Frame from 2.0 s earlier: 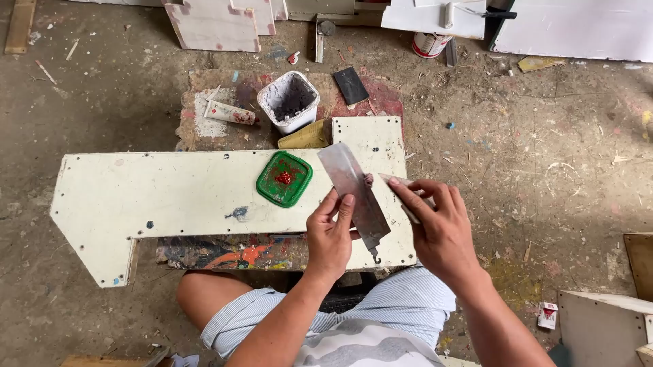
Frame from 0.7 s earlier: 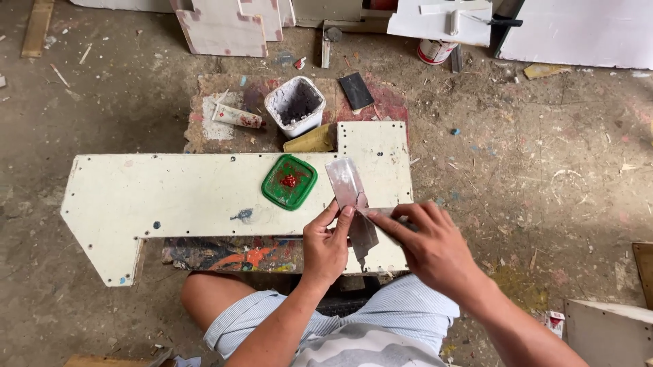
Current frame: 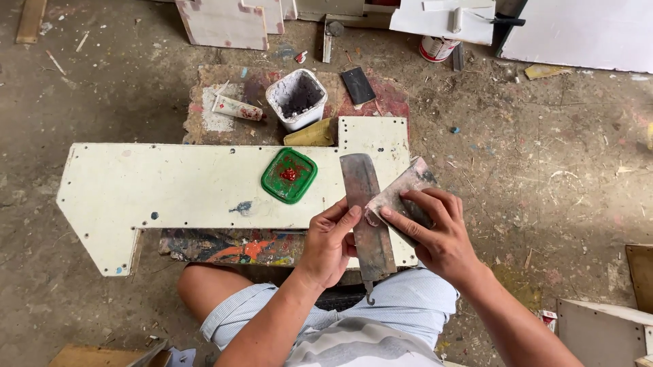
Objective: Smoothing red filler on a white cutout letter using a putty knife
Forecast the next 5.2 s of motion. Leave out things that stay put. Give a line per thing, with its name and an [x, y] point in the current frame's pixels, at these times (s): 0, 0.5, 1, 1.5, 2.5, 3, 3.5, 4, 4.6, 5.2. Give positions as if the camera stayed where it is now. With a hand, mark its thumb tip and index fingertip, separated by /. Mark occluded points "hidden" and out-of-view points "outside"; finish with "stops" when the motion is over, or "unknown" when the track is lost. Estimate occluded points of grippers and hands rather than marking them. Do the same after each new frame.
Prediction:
long narrow metal putty blade: [367, 216] [347, 205] [358, 193] [370, 190] [360, 199] [364, 191] [362, 187] [347, 179] [358, 186] [413, 230]
wide dark metal scraper: [404, 199] [416, 204] [409, 224] [411, 225] [442, 184] [415, 206] [409, 213] [418, 224] [415, 231] [463, 191]
left hand: [358, 208]/[365, 190] [334, 198]/[343, 184] [344, 205]/[347, 183] [381, 220]/[373, 189] [354, 209]/[350, 187] [370, 206]/[363, 190] [366, 203]/[358, 186] [347, 190]/[343, 183] [363, 199]/[357, 189] [413, 238]/[409, 225]
right hand: [423, 229]/[384, 213] [425, 223]/[394, 213] [417, 209]/[413, 190] [420, 207]/[417, 204] [472, 177]/[460, 172] [410, 202]/[399, 185] [406, 211]/[393, 189] [421, 218]/[401, 207] [424, 221]/[399, 211] [453, 166]/[437, 169]

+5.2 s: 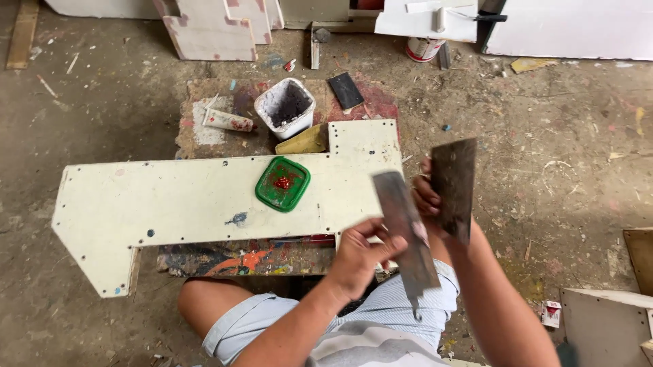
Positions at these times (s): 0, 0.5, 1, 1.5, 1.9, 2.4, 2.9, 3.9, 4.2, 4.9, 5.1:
long narrow metal putty blade: [406, 232] [350, 223] [355, 242] [357, 267] [341, 201] [354, 195] [343, 182] [336, 187] [339, 189] [350, 200] [343, 198]
wide dark metal scraper: [453, 190] [420, 190] [397, 192] [388, 201] [438, 174] [405, 211] [380, 200] [387, 200] [376, 205] [395, 192] [402, 192]
left hand: [406, 240]/[401, 227] [347, 222]/[358, 227] [352, 239]/[363, 251] [360, 254]/[378, 250] [340, 209]/[335, 210] [367, 209]/[360, 213] [351, 197]/[350, 181] [339, 204]/[336, 191] [343, 206]/[340, 190] [345, 202]/[354, 193] [335, 201]/[346, 191]
right hand: [442, 166]/[426, 170] [429, 180]/[412, 169] [406, 187]/[400, 170] [395, 195]/[396, 177] [452, 175]/[455, 170] [406, 213]/[396, 218] [387, 212]/[368, 190] [392, 209]/[377, 182] [384, 218]/[364, 193] [402, 213]/[378, 205] [417, 215]/[384, 206]

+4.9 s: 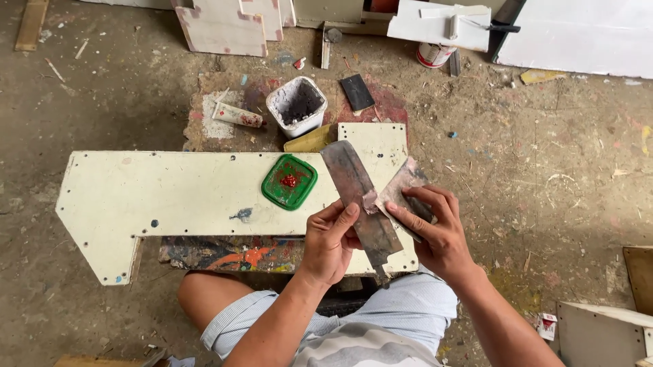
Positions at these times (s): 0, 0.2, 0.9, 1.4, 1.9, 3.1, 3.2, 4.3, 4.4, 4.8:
long narrow metal putty blade: [361, 202] [354, 200] [366, 189] [356, 214] [355, 205] [363, 217] [378, 229] [519, 235] [531, 262] [523, 241]
wide dark metal scraper: [407, 197] [414, 197] [406, 224] [425, 203] [403, 240] [410, 251] [415, 246] [532, 305] [545, 327] [538, 306]
left hand: [356, 204]/[366, 196] [346, 203]/[358, 193] [378, 217]/[380, 200] [358, 221]/[358, 215] [353, 221]/[354, 215] [363, 224]/[367, 215] [369, 232]/[373, 224] [382, 152]/[359, 130] [400, 149]/[376, 127] [392, 182]/[383, 157]
right hand: [413, 219]/[389, 209] [427, 222]/[396, 210] [417, 207]/[415, 186] [444, 203]/[450, 174] [406, 235]/[389, 211] [407, 227]/[396, 220] [416, 217]/[400, 213] [524, 276]/[504, 278] [535, 307]/[518, 308] [545, 299]/[511, 282]

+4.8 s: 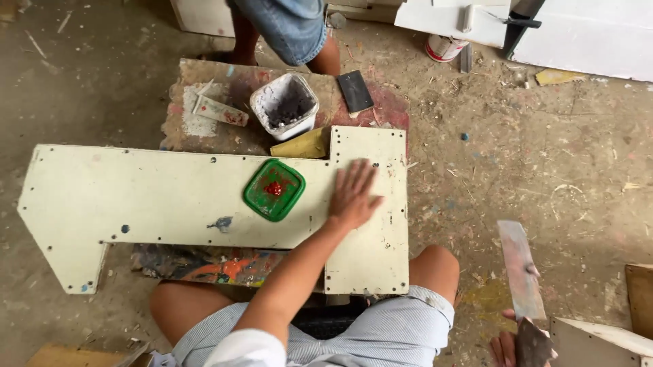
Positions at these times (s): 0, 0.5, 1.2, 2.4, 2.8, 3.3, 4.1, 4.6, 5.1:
long narrow metal putty blade: [521, 270] [339, 208] [174, 167] [183, 162] stops
wide dark metal scraper: [532, 344] [379, 296] [365, 188] [335, 165] [341, 172] [336, 159] [339, 171] [346, 164] [339, 163]
left hand: [384, 195]/[375, 166] [340, 232]/[351, 248] [179, 182]/[185, 193] [187, 177]/[193, 191] stops
right hand: [540, 337]/[505, 313] [363, 252]/[350, 262] [361, 194]/[361, 169] [339, 172]/[325, 167] [341, 181]/[325, 174] [337, 166]/[323, 160] [338, 178]/[321, 173] [345, 170]/[336, 162] [341, 170]/[327, 164]

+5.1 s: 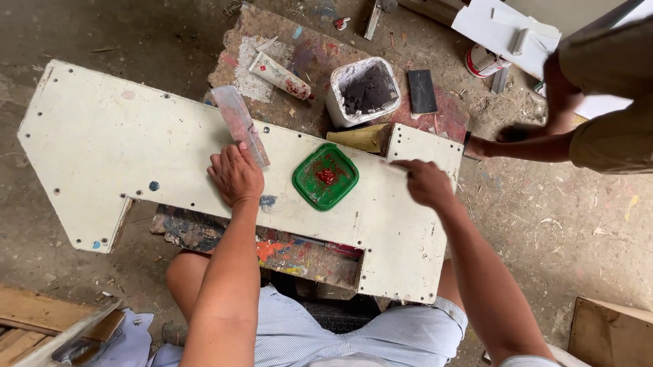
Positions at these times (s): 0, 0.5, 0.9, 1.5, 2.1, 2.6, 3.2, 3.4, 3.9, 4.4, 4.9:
wide dark metal scraper: [407, 167] [425, 149] [421, 140] [418, 140] [428, 158] [414, 161] [423, 160] [421, 156] [417, 152] [419, 171] [430, 154]
right hand: [410, 175]/[392, 164] [423, 165]/[401, 160] [420, 161]/[399, 160] [418, 165]/[398, 163] [424, 165]/[410, 160] [407, 168]/[397, 159] [419, 162]/[407, 160] [416, 163]/[404, 155] [411, 158]/[399, 150] [405, 176]/[396, 161] [425, 160]/[412, 150]

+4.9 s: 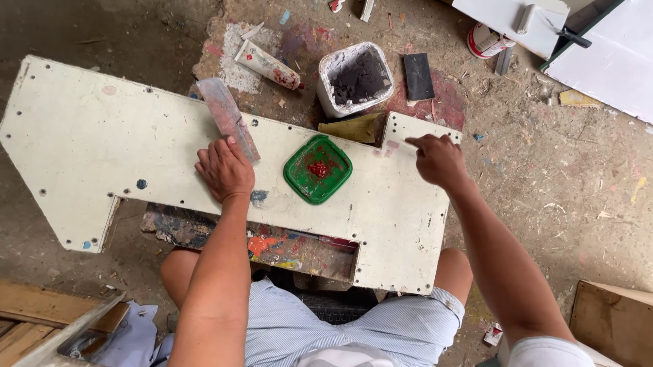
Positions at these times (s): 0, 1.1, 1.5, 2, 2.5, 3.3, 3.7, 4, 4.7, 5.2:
long narrow metal putty blade: [228, 120] [230, 121] [229, 120] [229, 120] [229, 120] [230, 120] [230, 119] [230, 121] [230, 170] [365, 261]
wide dark metal scraper: [426, 145] [420, 147] [422, 125] [418, 131] [420, 146] [424, 132] [417, 146] [440, 124] [483, 278] [434, 271]
left hand: [230, 137]/[230, 153] [231, 137]/[232, 152] [232, 137]/[231, 151] [231, 137]/[231, 151] [231, 137]/[231, 151] [232, 136]/[231, 151] [232, 137]/[231, 152] [232, 137]/[231, 153] [232, 186]/[245, 203] [369, 282]/[355, 256]
right hand: [421, 150]/[408, 141] [419, 149]/[401, 145] [418, 135]/[402, 128] [411, 141]/[397, 130] [405, 152]/[394, 139] [416, 138]/[406, 128] [405, 148]/[390, 143] [435, 134]/[422, 122] [492, 284]/[500, 259] [449, 279]/[449, 242]

